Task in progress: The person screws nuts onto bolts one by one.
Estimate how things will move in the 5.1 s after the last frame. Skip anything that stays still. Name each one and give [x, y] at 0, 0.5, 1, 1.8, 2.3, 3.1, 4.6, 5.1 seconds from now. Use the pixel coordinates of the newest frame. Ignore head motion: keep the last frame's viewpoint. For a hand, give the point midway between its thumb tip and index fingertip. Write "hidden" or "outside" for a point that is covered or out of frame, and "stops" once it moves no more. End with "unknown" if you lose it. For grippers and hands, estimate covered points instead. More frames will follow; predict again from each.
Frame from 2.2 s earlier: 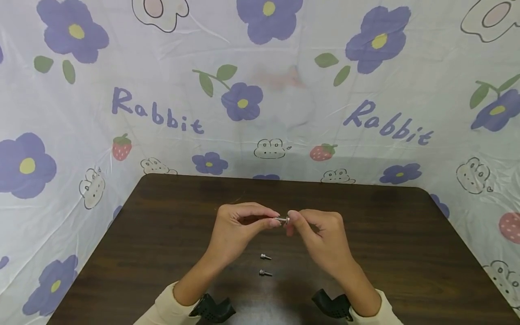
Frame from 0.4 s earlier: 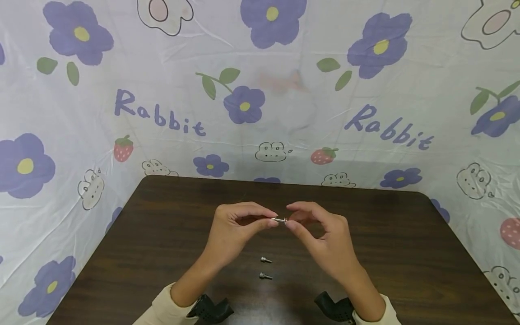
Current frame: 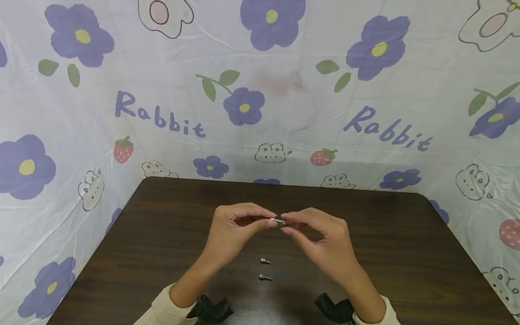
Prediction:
silver bolt: [277, 220] [278, 223] [278, 223] [279, 223] [278, 225] [280, 225] [274, 233] [274, 235]
silver hex nut: [284, 222] [285, 224] [285, 224] [285, 224] [284, 226] [286, 226] [280, 233] [280, 237]
left hand: [277, 214] [278, 217] [278, 216] [278, 217] [278, 218] [279, 217] [274, 224] [275, 227]
right hand: [285, 219] [285, 221] [287, 218] [284, 221] [285, 223] [283, 218] [279, 229] [281, 230]

